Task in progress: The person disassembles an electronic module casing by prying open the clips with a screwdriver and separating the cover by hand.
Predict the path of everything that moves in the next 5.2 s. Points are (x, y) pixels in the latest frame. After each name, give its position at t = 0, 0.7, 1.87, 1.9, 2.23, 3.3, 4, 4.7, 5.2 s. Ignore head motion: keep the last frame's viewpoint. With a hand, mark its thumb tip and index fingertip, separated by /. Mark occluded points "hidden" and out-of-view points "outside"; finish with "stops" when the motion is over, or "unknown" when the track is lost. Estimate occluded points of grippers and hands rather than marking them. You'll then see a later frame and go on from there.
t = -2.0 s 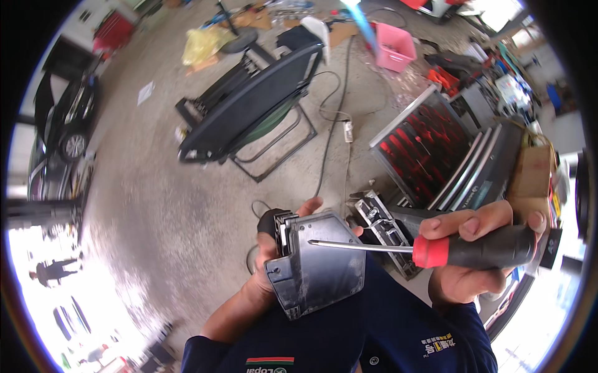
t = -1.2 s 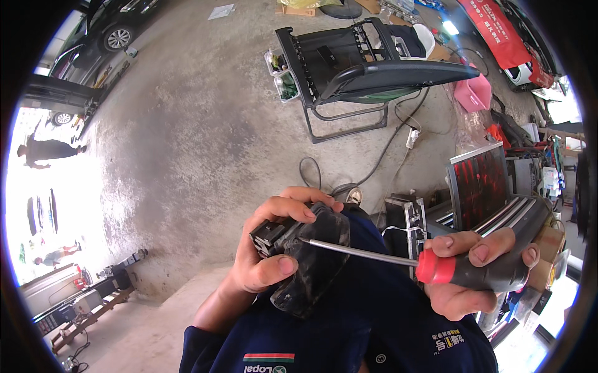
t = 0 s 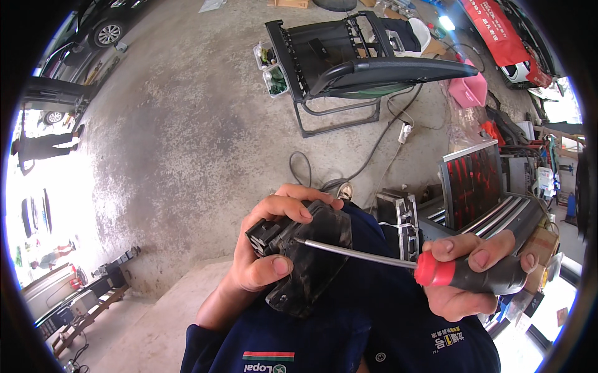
black electronic module: (304, 257) (307, 262) (299, 283) (295, 286) (236, 283) (373, 197) (435, 182) (416, 185) (409, 185)
red and black Phillips screwdriver: (428, 269) (431, 260) (423, 261) (418, 261) (334, 258) (476, 216) (481, 173) (485, 182) (485, 182)
left hand: (286, 265)/(310, 213) (286, 270)/(310, 216) (267, 269)/(301, 233) (266, 276)/(299, 238) (204, 266)/(240, 244) (384, 155)/(387, 165) (438, 152)/(433, 159) (412, 153)/(411, 161) (403, 153)/(405, 159)
right hand: (475, 329)/(494, 242) (496, 299)/(508, 241) (465, 277)/(429, 236) (463, 282)/(421, 240) (394, 278)/(332, 246) (449, 206)/(456, 210) (452, 162)/(455, 162) (459, 168)/(460, 162) (464, 206)/(469, 208)

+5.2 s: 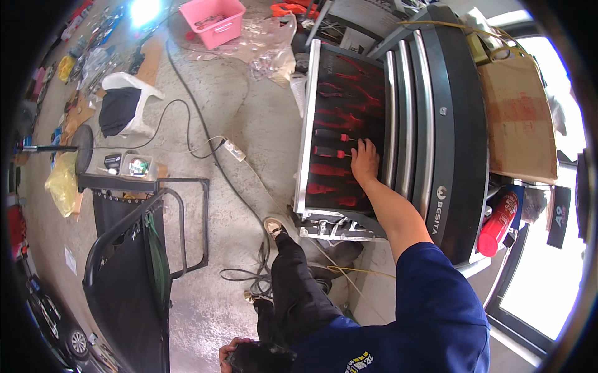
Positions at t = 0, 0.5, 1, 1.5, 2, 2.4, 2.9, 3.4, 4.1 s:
black electronic module: (262, 358) (264, 356) (266, 366) outside outside outside outside stops
red and black flathead screwdriver: (344, 138) (347, 135) (334, 137) outside outside outside (181, 353) stops
left hand: (227, 356)/(234, 345) (225, 351)/(234, 341) (219, 357)/(233, 346) outside outside outside outside outside outside
right hand: (355, 147)/(363, 138) (370, 138)/(368, 137) (359, 125)/(357, 122) outside/(194, 351) outside outside outside outside outside

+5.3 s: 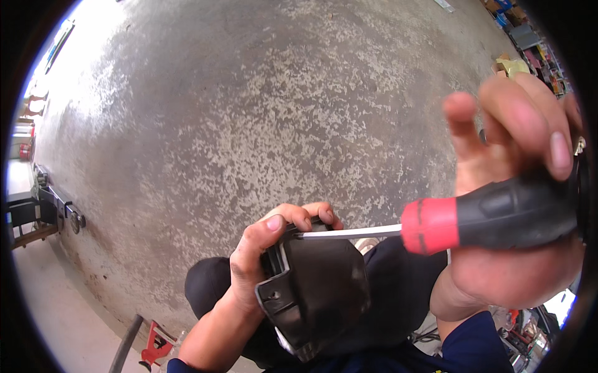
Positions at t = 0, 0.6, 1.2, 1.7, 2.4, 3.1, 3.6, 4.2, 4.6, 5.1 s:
black electronic module: (314, 289) (324, 297) (310, 279) (294, 277) (312, 308) (305, 307) (315, 309) stops
red and black flathead screwdriver: (430, 227) (446, 242) (433, 235) (439, 251) (398, 328) (391, 336) (401, 342) stops
left hand: (260, 213)/(305, 226) (296, 216)/(337, 231) (272, 215)/(312, 219) (307, 244)/(323, 231) (297, 307)/(322, 299) (281, 308)/(312, 303) (292, 315)/(324, 303) (285, 307)/(316, 296) (289, 319)/(322, 306) (285, 316)/(318, 303)

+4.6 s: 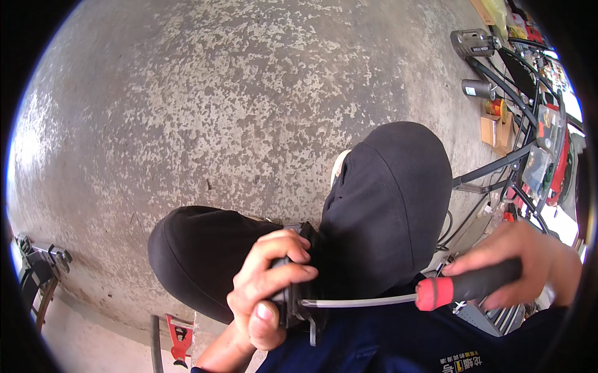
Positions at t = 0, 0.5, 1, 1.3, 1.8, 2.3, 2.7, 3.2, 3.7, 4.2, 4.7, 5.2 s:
black electronic module: (298, 283) (298, 284) (298, 290) (299, 292) (306, 292) (300, 290) (190, 229) (207, 175) (259, 189) (267, 197) (268, 201) (258, 187)
red and black flathead screwdriver: (428, 295) (424, 293) (427, 284) (433, 282) (445, 285) (436, 263) (382, 99) (282, 85) hidden hidden hidden (288, 108)
left hand: (270, 315)/(313, 272) (263, 311)/(306, 268) (269, 309)/(308, 266) (269, 312)/(308, 271) (273, 306)/(316, 268) (265, 295)/(307, 260) (116, 141)/(186, 124) (164, 138)/(195, 122) (212, 140)/(235, 127) (223, 142)/(258, 133) (236, 146)/(254, 145) (222, 152)/(239, 148)
right hand: (484, 304)/(450, 284) (469, 296)/(443, 280) (466, 297)/(444, 279) (486, 297)/(462, 262) (497, 312)/(483, 260) (488, 271)/(473, 241) (439, 123)/(419, 70) (293, 80)/(285, 70) (275, 112)/(272, 103) (249, 152)/(244, 141) (264, 146)/(255, 149) (286, 94)/(279, 94)

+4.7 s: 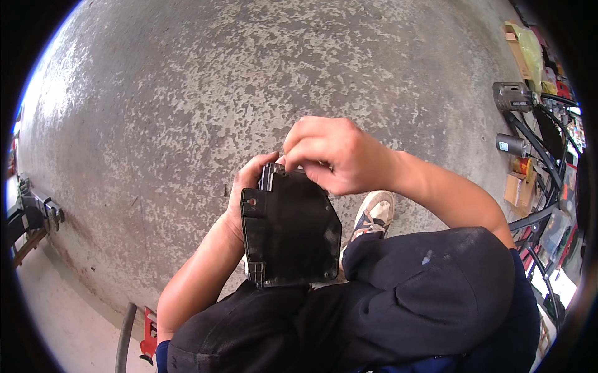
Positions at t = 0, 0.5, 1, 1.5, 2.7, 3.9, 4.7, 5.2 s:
black electronic module: (291, 227) (279, 208) (298, 189) (285, 168) (232, 132) (222, 133) (233, 130) (243, 137)
red and black flathead screwdriver: hidden (334, 129) (334, 129) (337, 130) (316, 187) (328, 191) (335, 179) (338, 175)
left hand: (268, 157)/(290, 160) (249, 160)/(269, 160) (214, 143)/(281, 147) (259, 168)/(275, 160) (227, 166)/(209, 148) (230, 165)/(200, 148) (242, 162)/(217, 142) (246, 165)/(223, 147)
right hand: (304, 163)/(294, 163) (330, 115)/(322, 113) (314, 168)/(302, 159) (345, 146)/(347, 128) (348, 206)/(317, 171) (366, 201)/(327, 181) (363, 198)/(340, 161) (366, 199)/(341, 161)

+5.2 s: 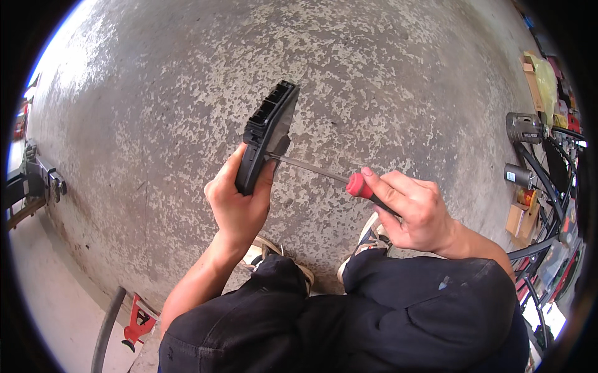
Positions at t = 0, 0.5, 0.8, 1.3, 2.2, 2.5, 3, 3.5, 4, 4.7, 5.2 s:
black electronic module: (267, 135) (261, 133) (254, 134) (268, 138) (271, 139) (271, 140) (290, 148) (296, 145) (311, 151) (323, 162) (301, 134)
red and black flathead screwdriver: (356, 185) (351, 199) (347, 184) (356, 190) (354, 189) (353, 200) (371, 214) (371, 225) (378, 227) (382, 233) (379, 188)
left hand: (266, 164)/(245, 142) (261, 159)/(239, 140) (256, 160)/(235, 143) (266, 165)/(247, 144) (268, 165)/(248, 146) (269, 167)/(250, 147) (283, 175)/(265, 152) (290, 180)/(277, 156) (301, 186)/(289, 160) (313, 188)/(306, 161) (298, 165)/(283, 140)
right hand: (380, 211)/(361, 171) (384, 215)/(346, 194) (379, 206)/(354, 170) (375, 214)/(359, 182) (362, 197)/(360, 193) (359, 207)/(352, 207) (376, 205)/(334, 220) (365, 243)/(343, 219) (377, 241)/(342, 212) (384, 236)/(359, 242) (381, 208)/(382, 191)

